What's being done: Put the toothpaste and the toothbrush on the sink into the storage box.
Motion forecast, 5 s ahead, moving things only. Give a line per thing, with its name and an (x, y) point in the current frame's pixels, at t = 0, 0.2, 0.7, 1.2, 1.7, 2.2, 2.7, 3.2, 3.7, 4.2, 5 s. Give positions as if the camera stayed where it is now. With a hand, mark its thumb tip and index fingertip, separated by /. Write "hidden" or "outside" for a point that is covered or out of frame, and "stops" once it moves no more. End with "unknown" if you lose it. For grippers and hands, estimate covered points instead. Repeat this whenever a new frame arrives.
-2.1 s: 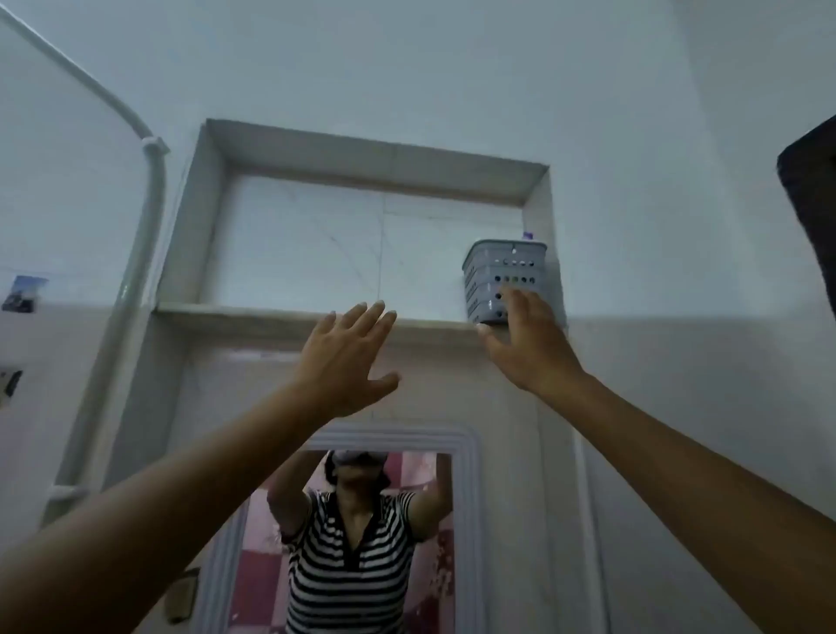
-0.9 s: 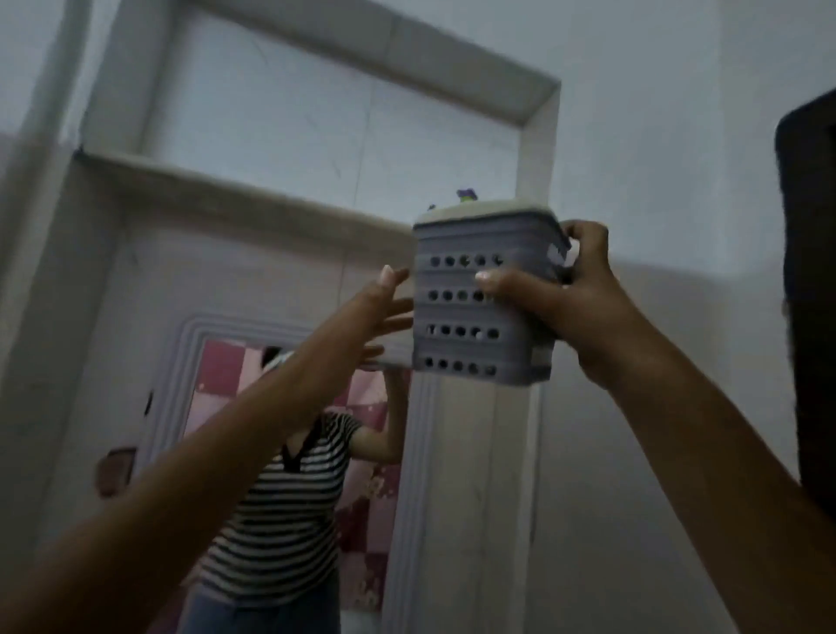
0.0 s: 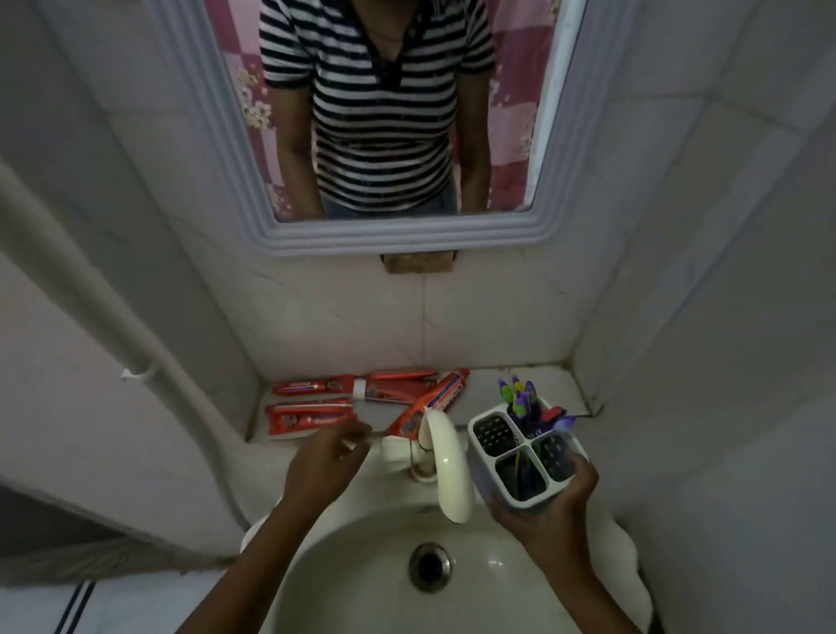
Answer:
red and blue toothpaste tube: (428, 403) (428, 403) (444, 380) (500, 391) (493, 426) (493, 426) (494, 423) (494, 441) (488, 426) stops
red Colgate toothpaste tube: (389, 390) (389, 390) (389, 390) (389, 390) (389, 390) (411, 392) (425, 350) (577, 411) (560, 446) stops
red toothbrush packet: (398, 375) (398, 375) (398, 375) (398, 375) (398, 375) (398, 375) (398, 375) (398, 375) (398, 375) (426, 364) hidden
left hand: (369, 440)/(370, 429) (410, 411)/(392, 407) (429, 366)/(423, 366) (500, 352)/(498, 347) (490, 368)/(479, 383) (377, 408)/(390, 388) (429, 372)/(429, 344) (582, 442)/(588, 410) (395, 372)/(409, 357) (419, 385)/(423, 359) (402, 384)/(397, 374)
right hand: (485, 512)/(551, 441) (482, 513)/(558, 439) (481, 503)/(558, 439) (479, 506)/(555, 435) (483, 502)/(568, 433) (484, 499)/(574, 433) (482, 499)/(579, 434) (483, 501)/(578, 436) (479, 502)/(563, 437) stops

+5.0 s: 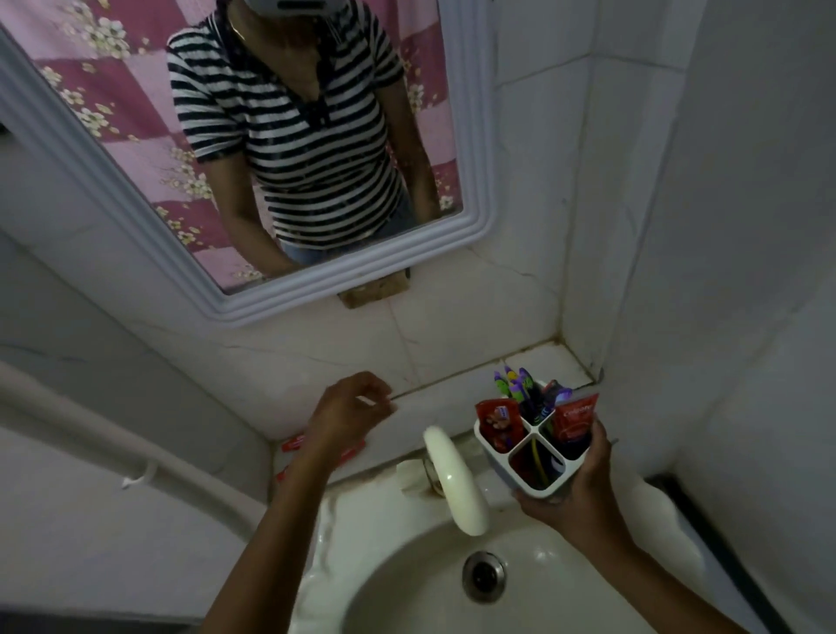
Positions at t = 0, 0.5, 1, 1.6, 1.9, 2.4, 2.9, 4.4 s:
red toothbrush packet: (333, 456) (373, 425) (425, 384) (517, 451) (515, 449) (513, 447) hidden hidden
red toothbrush packet: (344, 459) (344, 459) (344, 459) (344, 459) (340, 442) (404, 380) (527, 460) (548, 475)
red toothbrush packet: (299, 442) (299, 442) (299, 442) (299, 442) (299, 442) (299, 442) (299, 442) (523, 422)

